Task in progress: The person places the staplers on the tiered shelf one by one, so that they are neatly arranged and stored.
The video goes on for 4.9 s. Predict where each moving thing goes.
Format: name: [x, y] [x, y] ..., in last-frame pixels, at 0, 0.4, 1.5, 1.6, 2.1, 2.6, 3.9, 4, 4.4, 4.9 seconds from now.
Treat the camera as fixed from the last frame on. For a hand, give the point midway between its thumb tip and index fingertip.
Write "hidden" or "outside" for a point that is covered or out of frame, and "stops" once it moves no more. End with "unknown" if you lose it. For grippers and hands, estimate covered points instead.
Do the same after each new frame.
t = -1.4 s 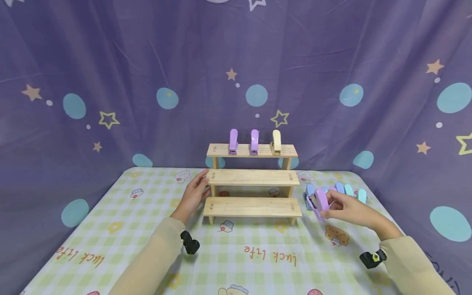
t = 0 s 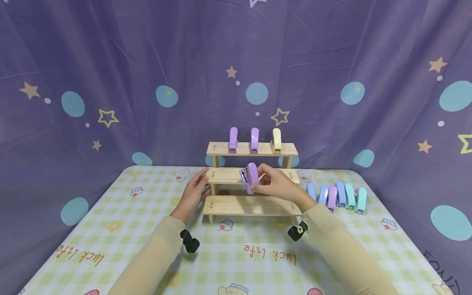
purple stapler: [251, 177] [235, 172] [223, 169] stops
right hand: [248, 184] [232, 180] [217, 173] [217, 174] [216, 172] [216, 172] [250, 176] [256, 176] [277, 177] [302, 179]

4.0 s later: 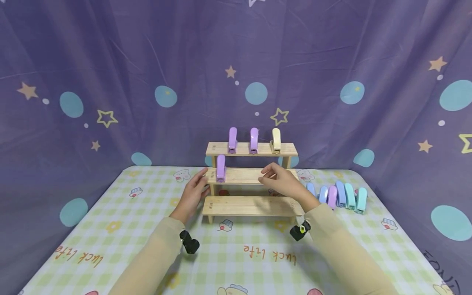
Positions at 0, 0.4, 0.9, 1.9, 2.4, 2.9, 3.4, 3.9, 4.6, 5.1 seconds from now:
blue stapler: [311, 189] [311, 189] [311, 189] [311, 189] [309, 196] [305, 197] [304, 197] [306, 198] [313, 190] [315, 177]
right hand: [255, 176] [276, 178] [301, 179] [307, 187] [306, 187] [301, 197] [300, 201] [302, 198] [309, 186] [312, 174]

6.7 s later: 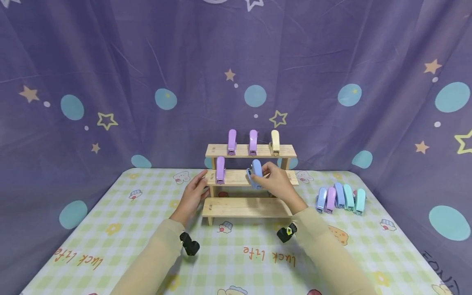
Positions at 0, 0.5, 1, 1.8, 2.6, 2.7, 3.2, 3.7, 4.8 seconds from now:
blue stapler: [256, 174] [245, 172] [243, 170] stops
right hand: [250, 175] [239, 173] [236, 172] [235, 171] [255, 175] [259, 176] [285, 180] [307, 184] [317, 193]

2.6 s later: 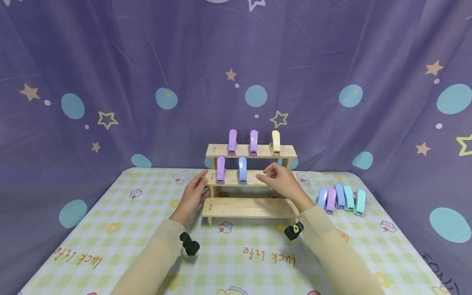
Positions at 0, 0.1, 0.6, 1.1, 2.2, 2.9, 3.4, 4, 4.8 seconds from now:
blue stapler: [322, 197] [322, 197] [322, 197] [322, 197] [321, 199] [315, 198] [313, 199] [312, 200] [315, 191]
right hand: [256, 175] [259, 176] [285, 180] [307, 185] [318, 194] [309, 201] [306, 204] [305, 205] [309, 194]

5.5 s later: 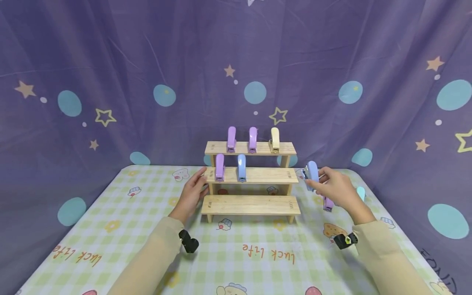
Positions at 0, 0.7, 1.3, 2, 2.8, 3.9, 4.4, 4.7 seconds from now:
blue stapler: [311, 175] [287, 169] [274, 166] [267, 168] stops
right hand: [305, 180] [282, 175] [269, 172] [260, 173] [259, 172] [265, 172] [285, 177] [299, 182]

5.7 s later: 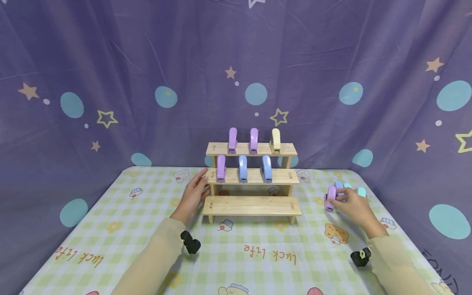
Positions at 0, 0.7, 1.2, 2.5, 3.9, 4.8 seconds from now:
purple stapler: [330, 198] [330, 197] [331, 198] [322, 187] [292, 174] [287, 169]
right hand: [326, 196] [325, 200] [325, 205] [318, 192] [288, 179] [282, 174]

